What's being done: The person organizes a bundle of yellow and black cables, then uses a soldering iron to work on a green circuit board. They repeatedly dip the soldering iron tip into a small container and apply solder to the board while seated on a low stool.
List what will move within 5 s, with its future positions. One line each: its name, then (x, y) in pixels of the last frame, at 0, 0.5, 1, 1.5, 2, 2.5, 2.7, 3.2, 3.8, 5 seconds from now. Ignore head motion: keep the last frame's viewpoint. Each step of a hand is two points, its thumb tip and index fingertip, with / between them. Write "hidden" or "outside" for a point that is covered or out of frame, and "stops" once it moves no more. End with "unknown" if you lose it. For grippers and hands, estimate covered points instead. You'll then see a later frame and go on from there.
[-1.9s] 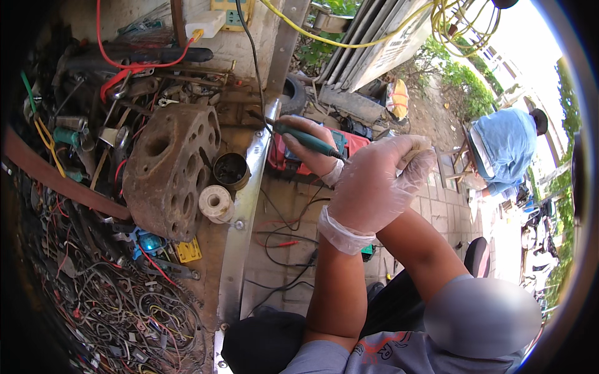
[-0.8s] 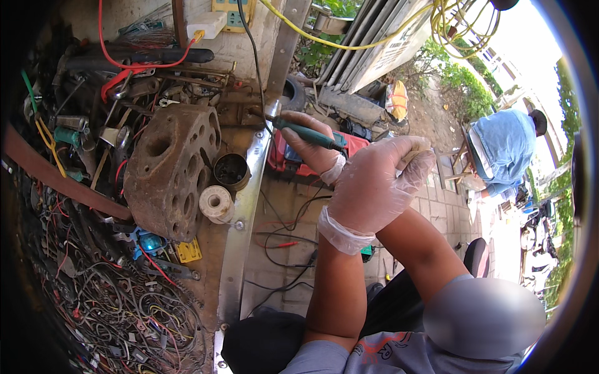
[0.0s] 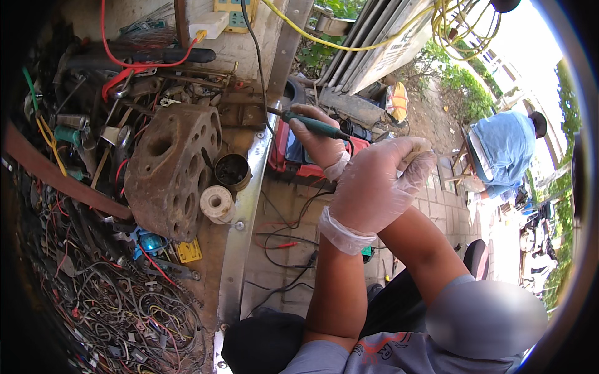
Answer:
soldering iron with teal handle: (305, 122) (312, 119) (354, 93) (360, 100) (310, 118) (302, 118) (301, 119) (356, 107) (297, 166) (288, 178)
left hand: (430, 161)/(423, 146) (434, 162)/(426, 152) (432, 162)/(425, 150) (437, 163)/(425, 156) (438, 164)/(427, 148) (436, 163)/(425, 146) (436, 163)/(425, 148) (446, 168)/(436, 154) (468, 184)/(456, 165) (460, 180)/(449, 162)
right hand: (291, 123)/(293, 110) (302, 117)/(301, 107) (348, 93)/(353, 83) (352, 96)/(351, 88) (304, 113)/(300, 106) (294, 116)/(291, 108) (292, 119)/(290, 110) (362, 109)/(354, 100) (289, 169)/(281, 153) (284, 185)/(276, 166)

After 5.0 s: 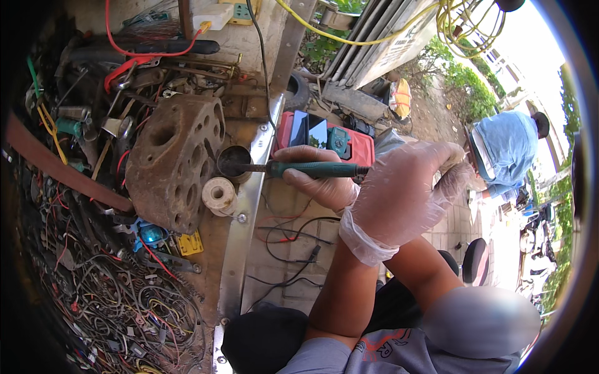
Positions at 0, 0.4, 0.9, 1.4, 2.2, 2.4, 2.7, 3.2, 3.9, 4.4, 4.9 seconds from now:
soldering iron with teal handle: (292, 170) (294, 168) (297, 159) stops
right hand: (287, 177)/(279, 158) (289, 172)/(280, 156) (287, 158)/(281, 149) (286, 157)/(279, 149) (289, 157)/(281, 145) (288, 157)/(280, 145) (286, 156)/(279, 144) (289, 157)/(280, 145) (291, 162)/(283, 150) (288, 157)/(281, 145) (288, 157)/(280, 145)

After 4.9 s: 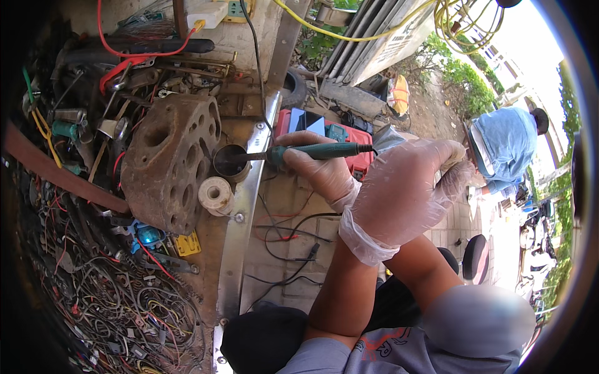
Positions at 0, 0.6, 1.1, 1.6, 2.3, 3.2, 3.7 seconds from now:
soldering iron with teal handle: (294, 154) (293, 156) (295, 156) (295, 160) (341, 137) (356, 132) (330, 107)
right hand: (284, 155)/(277, 143) (281, 158)/(273, 146) (285, 158)/(276, 146) (287, 160)/(278, 148) (351, 138)/(333, 128) (383, 132)/(368, 137) (334, 102)/(326, 94)

